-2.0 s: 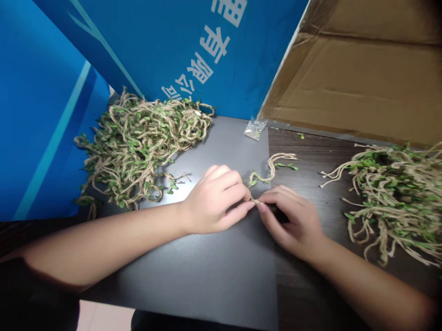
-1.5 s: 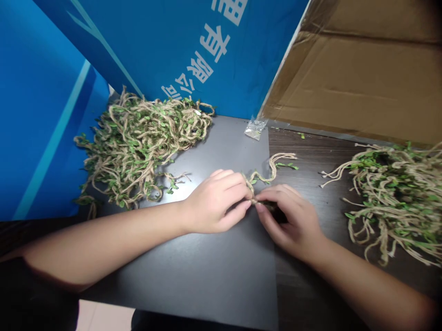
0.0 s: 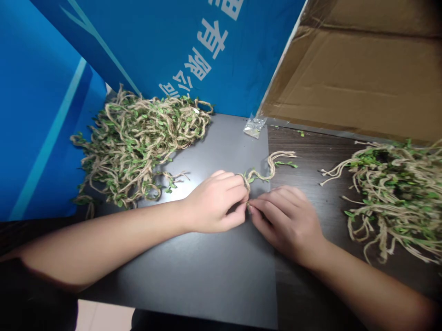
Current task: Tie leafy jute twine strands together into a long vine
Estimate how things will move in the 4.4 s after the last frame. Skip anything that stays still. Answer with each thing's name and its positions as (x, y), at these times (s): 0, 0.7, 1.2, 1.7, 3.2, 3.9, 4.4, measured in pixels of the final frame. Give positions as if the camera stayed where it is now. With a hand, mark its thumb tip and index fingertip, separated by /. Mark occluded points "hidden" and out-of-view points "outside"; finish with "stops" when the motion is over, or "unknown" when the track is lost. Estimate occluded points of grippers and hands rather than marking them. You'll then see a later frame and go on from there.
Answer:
right hand: (253, 210)/(252, 210) (255, 207)/(255, 209) (253, 208)/(254, 212) (256, 205)/(257, 206) (256, 205)/(254, 205) (254, 212)/(258, 216) (253, 225)/(252, 219)

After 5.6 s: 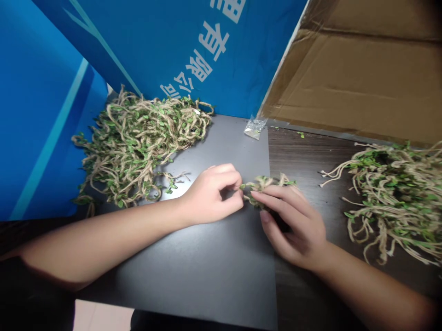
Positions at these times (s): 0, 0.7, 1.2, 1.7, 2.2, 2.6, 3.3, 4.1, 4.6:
leafy jute twine strand: (257, 188) (257, 197) (252, 203) (258, 195) (261, 193) (251, 203) (253, 206) (253, 211) (257, 219)
left hand: (240, 192)/(234, 198) (235, 190)/(228, 195) (243, 188)/(228, 195) (250, 197)/(231, 199) (254, 198)/(249, 196) (252, 197)/(246, 203) (237, 197)/(237, 181) (253, 204)/(246, 211) (257, 223)/(247, 215)
right hand: (265, 214)/(251, 197) (271, 209)/(266, 195) (246, 212)/(249, 200) (271, 203)/(268, 198) (277, 196)/(276, 192) (258, 205)/(252, 197) (274, 209)/(267, 207) (265, 217)/(259, 210) (264, 215)/(253, 208)

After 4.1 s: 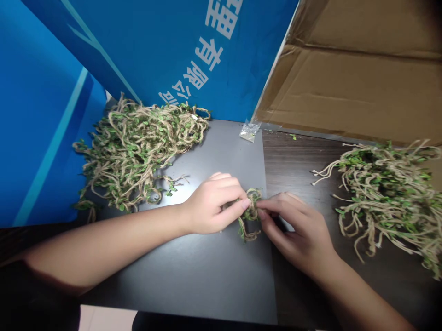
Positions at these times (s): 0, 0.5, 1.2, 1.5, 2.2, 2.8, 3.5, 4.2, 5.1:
leafy jute twine strand: (251, 210) (254, 217) (250, 207) (247, 206) (253, 205) (268, 191) (270, 175) (260, 148) (263, 172)
left hand: (250, 203)/(244, 210) (254, 220)/(245, 213) (242, 199)/(234, 206) (243, 192)/(231, 202) (251, 206)/(240, 211) (237, 182)/(227, 192) (211, 152)/(210, 156) (140, 95)/(148, 101) (238, 172)/(237, 161)
right hand: (262, 214)/(256, 208) (261, 212)/(250, 207) (268, 207)/(262, 208) (266, 213)/(263, 219) (262, 208)/(257, 210) (349, 185)/(326, 204) (392, 170)/(367, 181) (384, 169)/(359, 176) (281, 184)/(273, 167)

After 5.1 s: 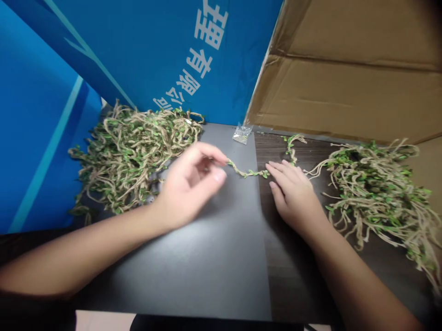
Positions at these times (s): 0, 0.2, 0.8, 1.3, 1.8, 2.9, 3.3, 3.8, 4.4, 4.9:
leafy jute twine strand: (254, 174) (253, 179) (254, 190) (253, 192) stops
left hand: (227, 174)/(227, 163) (253, 213)/(258, 200) (258, 204)/(255, 203) (259, 208)/(258, 199) (253, 203)/(263, 201) (252, 211)/(252, 212) (248, 209)/(247, 212) (249, 210)/(248, 213) (247, 206)/(247, 212) (248, 206)/(248, 212)
right hand: (273, 184)/(265, 169) (268, 187)/(267, 187) (264, 206)/(260, 210) (264, 206)/(262, 206) (266, 207)/(260, 204) (262, 215)/(261, 218) (259, 212)/(258, 211) stops

